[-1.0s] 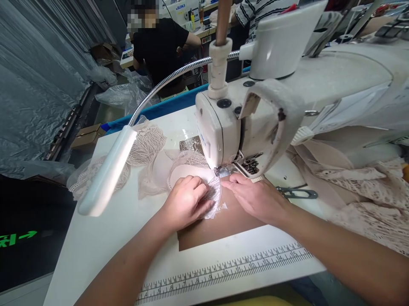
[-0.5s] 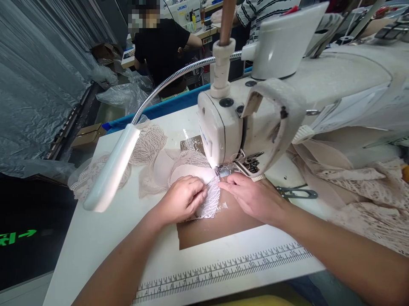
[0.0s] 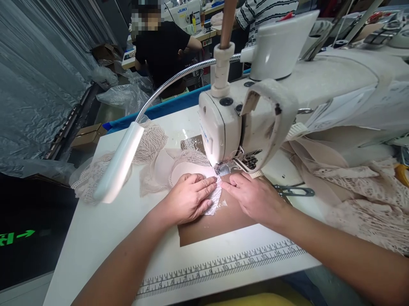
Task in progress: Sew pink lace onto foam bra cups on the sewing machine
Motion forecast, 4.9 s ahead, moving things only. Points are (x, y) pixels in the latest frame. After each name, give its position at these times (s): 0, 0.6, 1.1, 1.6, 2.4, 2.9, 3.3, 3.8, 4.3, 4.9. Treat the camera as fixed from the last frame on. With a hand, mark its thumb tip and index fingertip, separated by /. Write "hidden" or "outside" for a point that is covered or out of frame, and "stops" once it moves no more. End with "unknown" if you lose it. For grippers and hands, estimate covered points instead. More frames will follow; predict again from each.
pink foam bra cup with lace: (184, 173) (184, 173) (183, 173) (183, 174) (183, 173) (183, 173) (182, 172) (180, 171) (179, 170) (180, 187)
left hand: (213, 202)/(219, 184) (214, 201)/(219, 182) (208, 202)/(219, 196) (209, 204)/(219, 202) (213, 200)/(219, 193) (213, 193)/(219, 182) (212, 190)/(218, 178) (209, 188)/(218, 179) (208, 184)/(214, 173) (215, 198)/(215, 191)
right hand: (237, 188)/(221, 183) (236, 186)/(220, 182) (235, 197)/(220, 198) (238, 198)/(222, 199) (237, 202)/(223, 204) (236, 203)/(225, 205) (239, 194)/(224, 195) (237, 183)/(223, 180) (237, 183)/(223, 181) (240, 182)/(226, 180)

